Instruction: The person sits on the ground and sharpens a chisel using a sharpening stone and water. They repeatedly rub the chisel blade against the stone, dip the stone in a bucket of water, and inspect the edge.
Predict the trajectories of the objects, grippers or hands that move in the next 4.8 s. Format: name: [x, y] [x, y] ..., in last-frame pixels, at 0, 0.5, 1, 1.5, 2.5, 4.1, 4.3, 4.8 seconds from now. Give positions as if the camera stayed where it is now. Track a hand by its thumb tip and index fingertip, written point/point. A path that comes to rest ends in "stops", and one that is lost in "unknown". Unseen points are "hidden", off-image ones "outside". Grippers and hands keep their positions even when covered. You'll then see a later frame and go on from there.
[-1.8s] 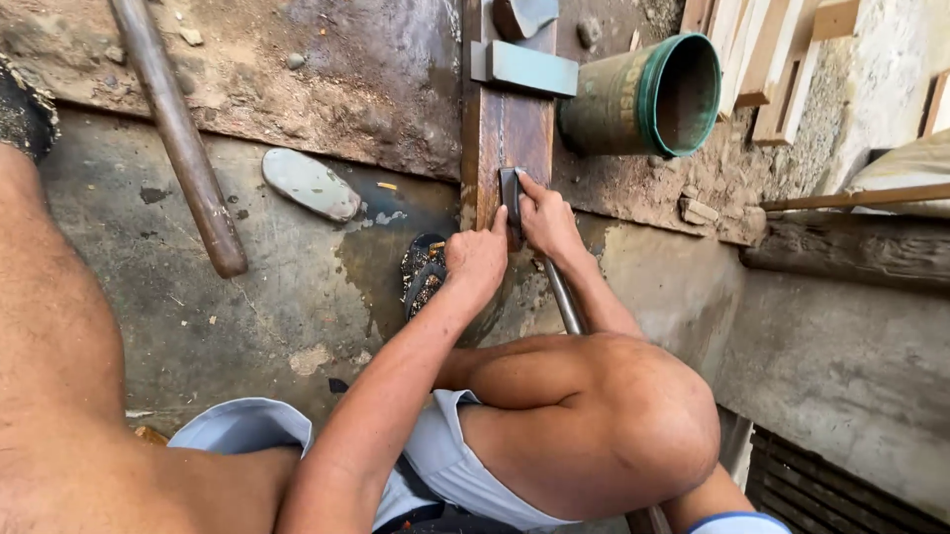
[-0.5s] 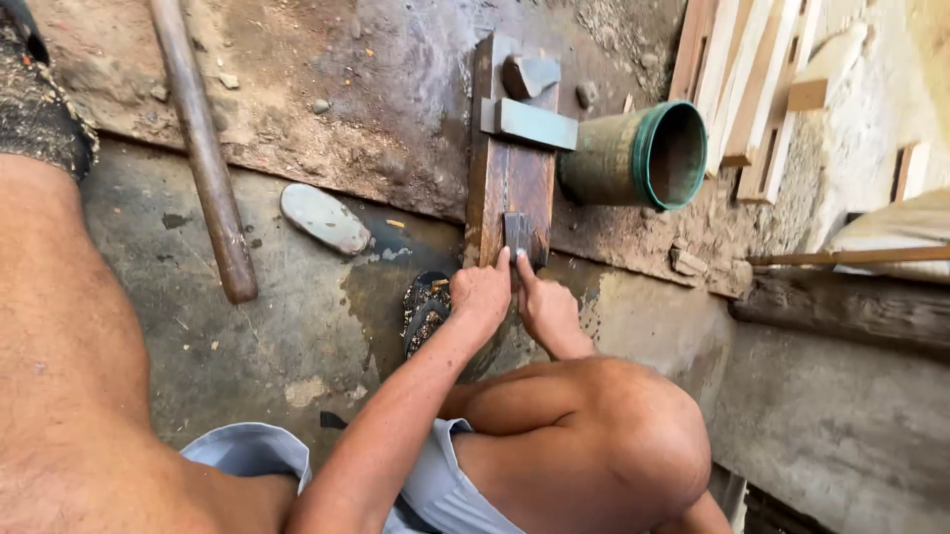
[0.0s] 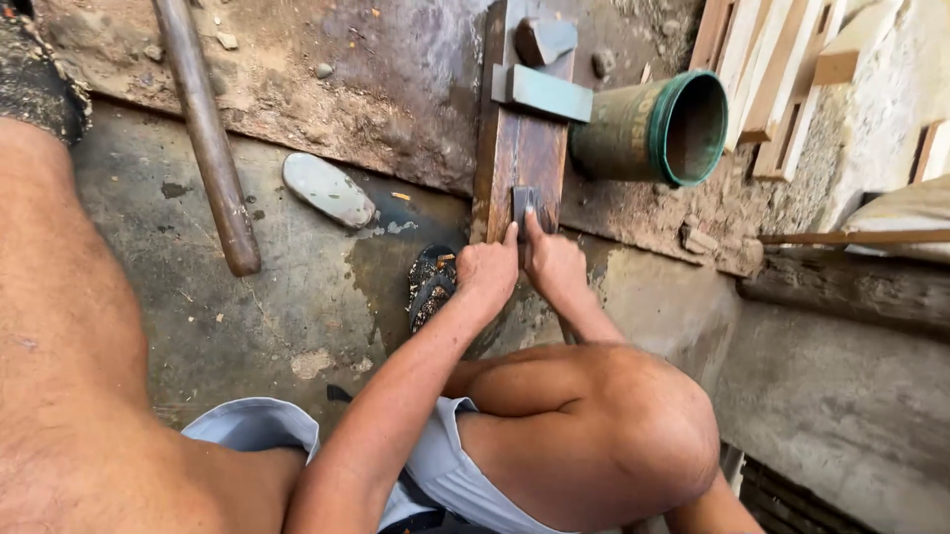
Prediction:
long chisel with silver metal shaft: [568, 332] [569, 319] [558, 336] [566, 315] [558, 330] hidden [589, 300] [584, 315]
left hand: [499, 263]/[508, 225] [497, 261]/[508, 224] [497, 259]/[508, 222] [498, 260]/[507, 222] [498, 258]/[507, 221] [491, 221]/[479, 236] [471, 183]/[456, 199] unknown
right hand: [528, 249]/[529, 220] [534, 227]/[533, 204] [534, 246]/[533, 223] [535, 231]/[530, 210] [533, 248]/[530, 227] [527, 232]/[532, 212] [536, 220]/[545, 202] unknown

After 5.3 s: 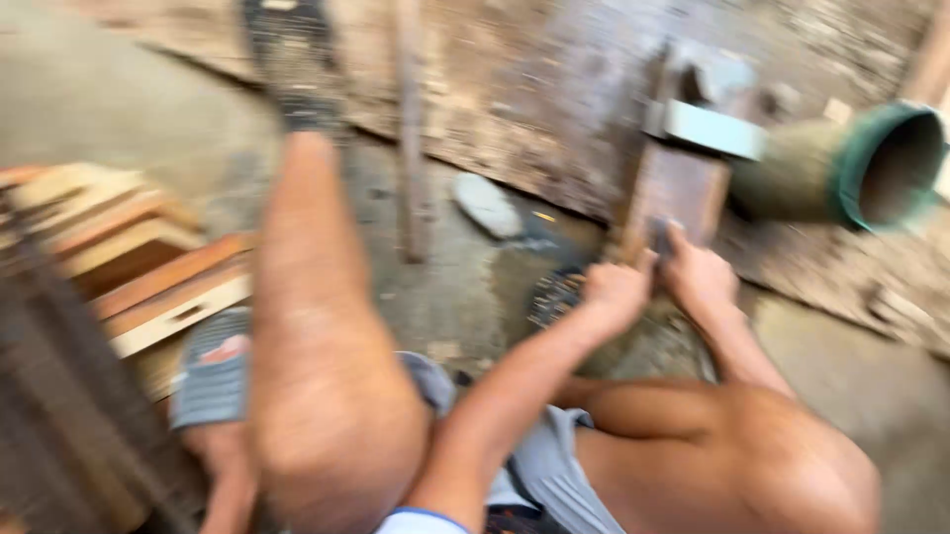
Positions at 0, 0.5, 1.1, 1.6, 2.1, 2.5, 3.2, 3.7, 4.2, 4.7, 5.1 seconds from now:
long chisel with silver metal shaft: [704, 360] [695, 363] [708, 361] [709, 344] [702, 352] [705, 361] [715, 362] [723, 362] [712, 334] [697, 326] [698, 334]
left hand: [650, 274]/[650, 253] [644, 281]/[662, 245] [643, 285]/[659, 246] [651, 285]/[663, 240] [645, 279]/[661, 237] [643, 279]/[660, 236] [640, 273]/[659, 236] [639, 270]/[662, 237] stops
right hand: [674, 260]/[677, 234] [684, 271]/[685, 248] [691, 247]/[693, 226] [692, 257]/[689, 236] [687, 257]/[689, 234] [688, 252]/[687, 229] [676, 265]/[683, 232] [690, 246]/[693, 215] [692, 235]/[693, 212] [689, 245]/[687, 224] [696, 248]/[694, 227]

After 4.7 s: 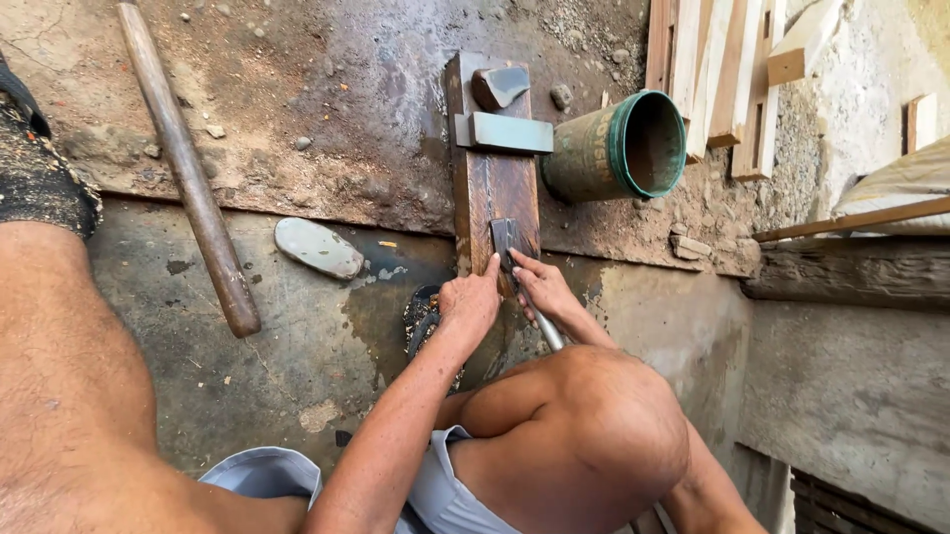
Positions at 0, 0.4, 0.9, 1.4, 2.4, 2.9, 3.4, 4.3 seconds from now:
long chisel with silver metal shaft: [551, 334] [554, 342] [571, 345] [565, 344] [588, 307] [579, 222] [503, 255] [388, 298]
left hand: [493, 297]/[494, 255] [501, 306]/[497, 261] [500, 304]/[499, 263] [486, 293]/[493, 255] [553, 302]/[528, 270] [565, 295]/[554, 300] [488, 324]/[471, 315] [354, 335]/[318, 326]
right hand: [518, 266]/[510, 245] [524, 267]/[516, 247] [521, 255]/[515, 236] [518, 262]/[510, 241] [579, 163]/[589, 116] unknown

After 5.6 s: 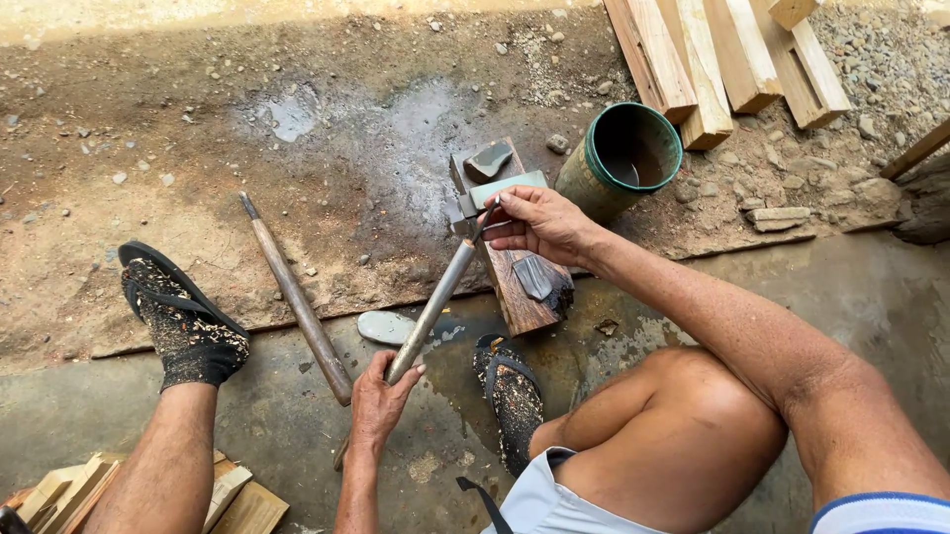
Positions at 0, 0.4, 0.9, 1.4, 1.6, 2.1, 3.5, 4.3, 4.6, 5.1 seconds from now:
long chisel with silver metal shaft: [423, 325] [456, 318] [448, 321] [445, 329] [448, 335] [452, 343] [485, 343] [488, 346] [492, 348] [492, 358]
dark wedge-shaped sharpening stone: [487, 160] [487, 160] [487, 160] [487, 160] [487, 160] [467, 165] hidden [575, 263] stops
left hand: [420, 368]/[397, 363] [448, 359]/[433, 349] [439, 357]/[430, 346] [431, 364]/[423, 356] [436, 366]/[433, 362] [440, 368]/[432, 363] [470, 363]/[462, 357] [475, 371]/[460, 379] [482, 372]/[465, 380] [488, 378]/[468, 384]
right hand: [505, 197]/[489, 205] [535, 168]/[524, 188] [557, 160]/[553, 172] [546, 215]/[547, 218] [533, 207]/[533, 207] [456, 187]/[461, 153] [599, 157]/[602, 154] [572, 262]/[586, 249] [573, 266]/[587, 251] [578, 262]/[595, 247]

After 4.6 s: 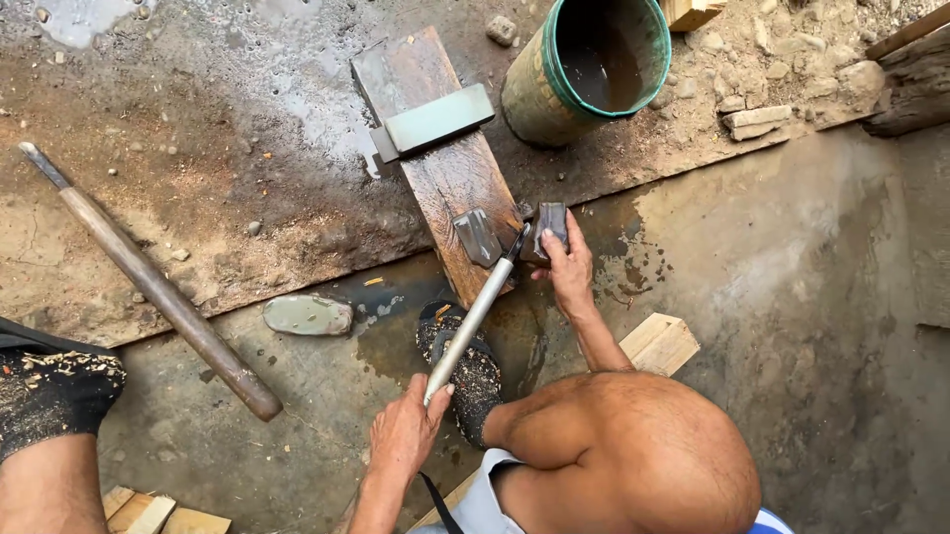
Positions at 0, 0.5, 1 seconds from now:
right hand: [547, 236]/[562, 209] [550, 223]/[568, 200] [556, 211]/[576, 188]

